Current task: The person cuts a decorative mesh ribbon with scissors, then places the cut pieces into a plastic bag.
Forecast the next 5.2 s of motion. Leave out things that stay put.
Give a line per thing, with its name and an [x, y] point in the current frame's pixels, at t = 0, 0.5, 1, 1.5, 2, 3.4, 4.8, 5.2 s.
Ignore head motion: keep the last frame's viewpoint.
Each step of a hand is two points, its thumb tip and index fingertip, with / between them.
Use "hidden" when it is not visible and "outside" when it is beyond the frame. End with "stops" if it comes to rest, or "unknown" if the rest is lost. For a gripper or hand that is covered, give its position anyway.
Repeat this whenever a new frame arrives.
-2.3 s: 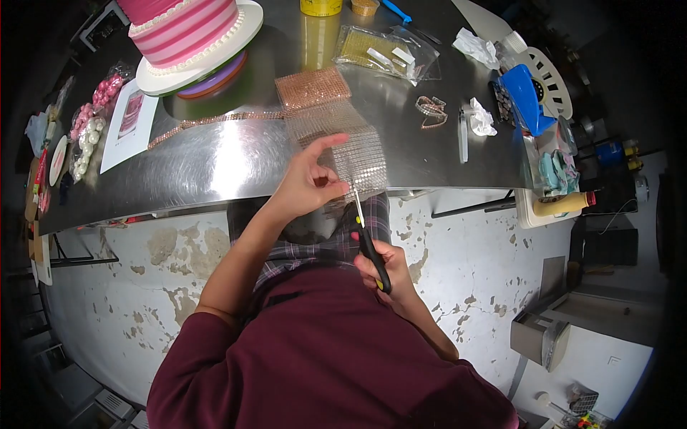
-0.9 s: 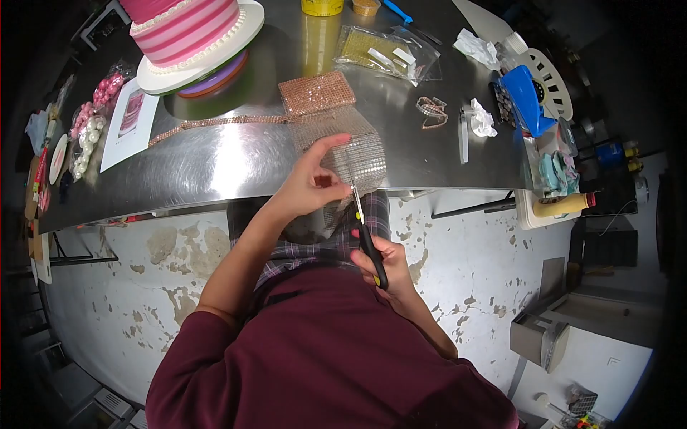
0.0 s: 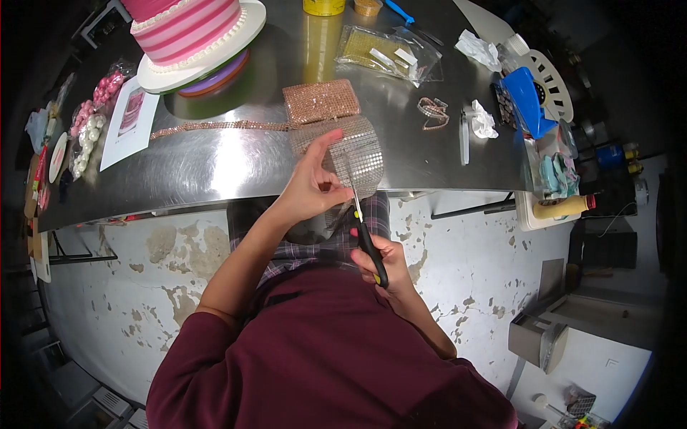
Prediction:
black and yellow scissors: [362, 226] [359, 223] [359, 221] [357, 226] [354, 221] [351, 212] [355, 209] [354, 206]
wide rose-gold mesh ribbon roll: [325, 115] [327, 118] [327, 119] [325, 122] [323, 125] [323, 126] [314, 147] [317, 144]
left hand: [350, 194]/[340, 133] [351, 200]/[343, 136] [350, 201]/[334, 130] [342, 183]/[331, 142] [344, 187]/[327, 141] [341, 196]/[327, 146] [309, 200]/[320, 153] [311, 200]/[321, 152]
right hand: [353, 255]/[351, 233] [350, 250]/[348, 229] [350, 248]/[347, 228] [349, 253]/[347, 232] [346, 244]/[343, 229] [347, 235]/[340, 223] [364, 234]/[355, 224] [363, 233]/[354, 220]

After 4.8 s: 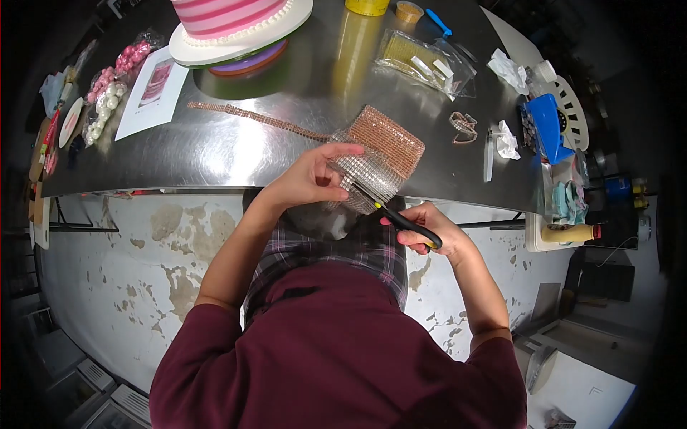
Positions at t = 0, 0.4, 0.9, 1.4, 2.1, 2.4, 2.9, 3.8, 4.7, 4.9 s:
black and yellow scissors: [389, 212] [387, 210] [388, 213] [394, 219] [453, 199] [458, 178] [448, 147] [424, 104] [522, 161] [516, 160]
wide rose-gold mesh ribbon roll: [380, 149] [380, 149] [381, 149] [381, 149] [415, 118] stops
long thin rose-gold mesh strip: [260, 118] [260, 118] [260, 118] [260, 118] [260, 118] [260, 118] [260, 118] [271, 99] hidden hidden
long thin silvery mesh strip: hidden hidden hidden hidden [493, 192] [437, 195] [476, 156] [367, 141] [369, 103] [369, 93]
left hand: [345, 199]/[361, 153] [347, 198]/[361, 152] [347, 200]/[360, 155] [345, 201]/[359, 149] [406, 143]/[414, 113] [373, 155]/[380, 119] [355, 38]/[354, 34] [329, 91]/[348, 82] [358, 25]/[360, 24] [361, 30]/[367, 26]
right hand: [398, 238]/[385, 227] [394, 237]/[384, 223] [394, 241]/[387, 228] [411, 256]/[392, 231] [417, 193]/[444, 193] [432, 194]/[452, 186] [426, 164]/[454, 154] [419, 128]/[434, 109] [511, 179]/[522, 177] [511, 177]/[517, 174]

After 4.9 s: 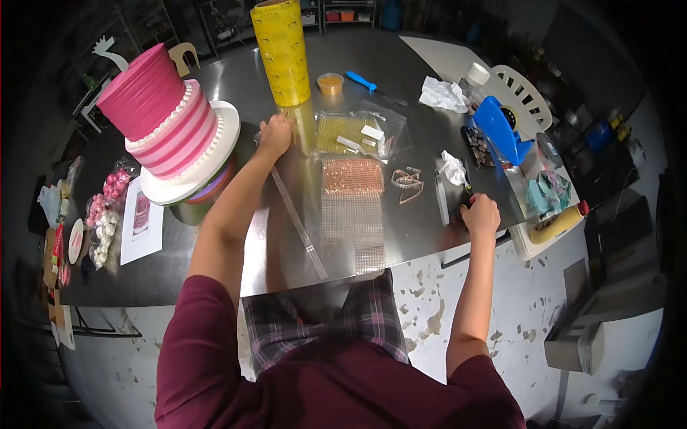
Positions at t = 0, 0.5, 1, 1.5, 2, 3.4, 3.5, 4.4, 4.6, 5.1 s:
wide rose-gold mesh ribbon roll: [353, 191] [349, 185] [349, 190] [351, 222] [349, 226] [364, 238] [360, 235] [360, 230] [359, 225] [360, 215]
left hand: [288, 128]/[292, 122] [339, 186]/[318, 163] [334, 196]/[332, 176] [321, 213]/[330, 201] [328, 219]/[339, 195] [354, 263]/[356, 239] [350, 246]/[347, 218] [345, 247]/[340, 206] [348, 236]/[343, 202] [340, 214]/[339, 199]
right hand: [468, 208]/[474, 203] [373, 186]/[376, 180] [367, 196]/[381, 169] [380, 210]/[377, 193] [368, 212]/[367, 201] [380, 244]/[376, 212] [380, 243]/[372, 203] [374, 234]/[371, 192] [368, 232]/[368, 190] [382, 232]/[389, 195]

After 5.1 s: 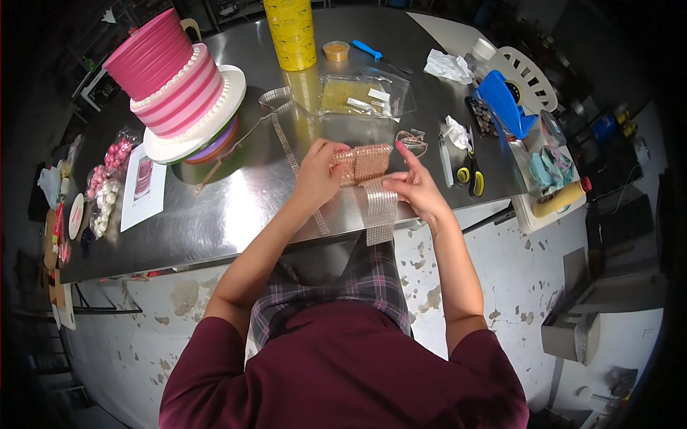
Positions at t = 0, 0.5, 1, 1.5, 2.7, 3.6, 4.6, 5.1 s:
wide rose-gold mesh ribbon roll: [365, 168] [370, 175] [389, 171] [407, 173] [387, 217] [440, 178] [423, 168] [426, 167]
clear plastic bag with white labels: [370, 97] [370, 97] [370, 97] [380, 95] [331, 178] [369, 224] [381, 218] [381, 219]
left hand: [344, 165]/[344, 150] [351, 176]/[354, 162] [374, 165]/[374, 149] [371, 90]/[371, 89] [357, 101]/[357, 84] [388, 169]/[399, 150] [407, 174]/[415, 134] [414, 173]/[428, 135]
right hand: [387, 185]/[394, 151] [386, 160]/[395, 127] [401, 177]/[400, 158] [425, 177]/[423, 169] [410, 216]/[409, 195] [463, 174]/[473, 165] [437, 161]/[439, 146] [436, 171]/[434, 145]

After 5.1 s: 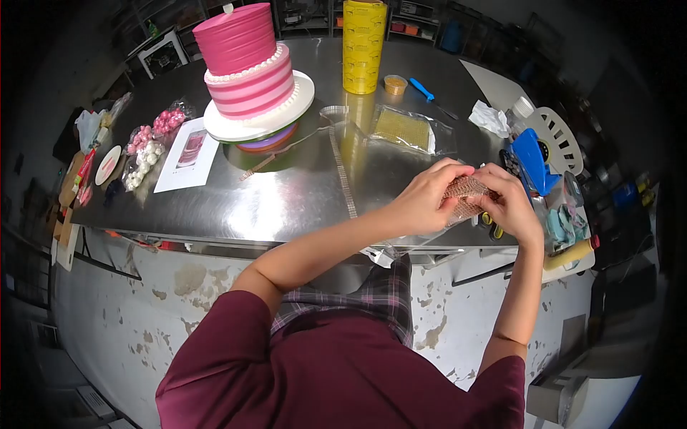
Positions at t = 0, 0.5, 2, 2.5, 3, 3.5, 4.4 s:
wide rose-gold mesh ribbon roll: [465, 195] [460, 187] [432, 187] [426, 198] [424, 193] [419, 196] [418, 210]
clear plastic bag with white labels: [422, 231] [426, 229] [409, 219] [401, 222] [406, 214] [411, 204] [415, 206]
left hand: [455, 198]/[471, 169] [440, 190]/[461, 159] [435, 177]/[443, 149] [416, 172]/[429, 152] [414, 164]/[420, 143] [418, 154]/[428, 133] [440, 155]/[450, 129]
right hand: [472, 200]/[474, 179] [466, 192]/[478, 168] [432, 208]/[445, 193] [442, 220]/[454, 210] [441, 213]/[449, 206] [453, 189]/[461, 183] [438, 210]/[420, 204]

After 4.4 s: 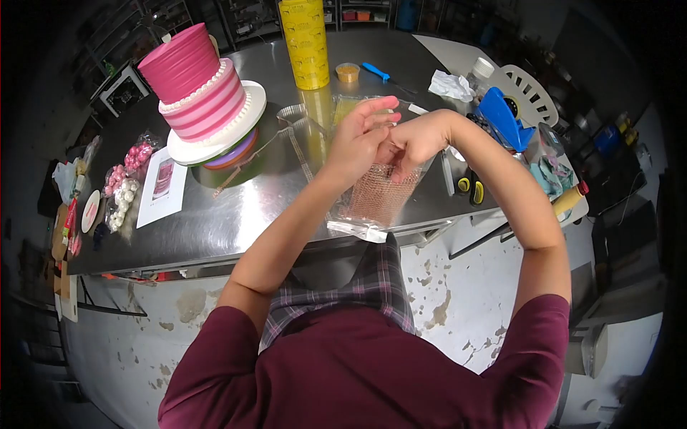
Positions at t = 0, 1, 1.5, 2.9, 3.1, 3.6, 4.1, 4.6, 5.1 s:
wide rose-gold mesh ribbon roll: [379, 191] [367, 182] [367, 180] [384, 167] [392, 161] [399, 157] [401, 182] [393, 100] [475, 137]
clear plastic bag with white labels: [374, 188] [367, 168] [369, 163] [384, 155] [392, 151] [397, 154] [401, 182] [392, 100] [473, 137]
packet of gold mesh: [347, 109] [347, 109] [347, 109] [347, 109] [347, 109] [347, 109] [347, 109] [347, 109] [364, 106]
small tangled rose-gold mesh scrap: hidden [411, 153] [415, 152] [421, 148] hidden hidden hidden hidden [422, 133]
left hand: [388, 130]/[394, 102] [353, 120]/[353, 96] [358, 114]/[352, 93] [363, 117]/[369, 90] [384, 108]/[380, 90] [378, 117]/[367, 102] [367, 156]/[380, 149] [339, 166]/[337, 145] [411, 144]/[412, 131]
right hand: [399, 186]/[381, 184] [416, 77]/[408, 75] [422, 147]/[419, 143] [428, 144]/[430, 136] [414, 139]/[413, 124] [412, 118]/[416, 113] [410, 142]/[403, 143] [410, 99]/[426, 102] [503, 143]/[494, 132]

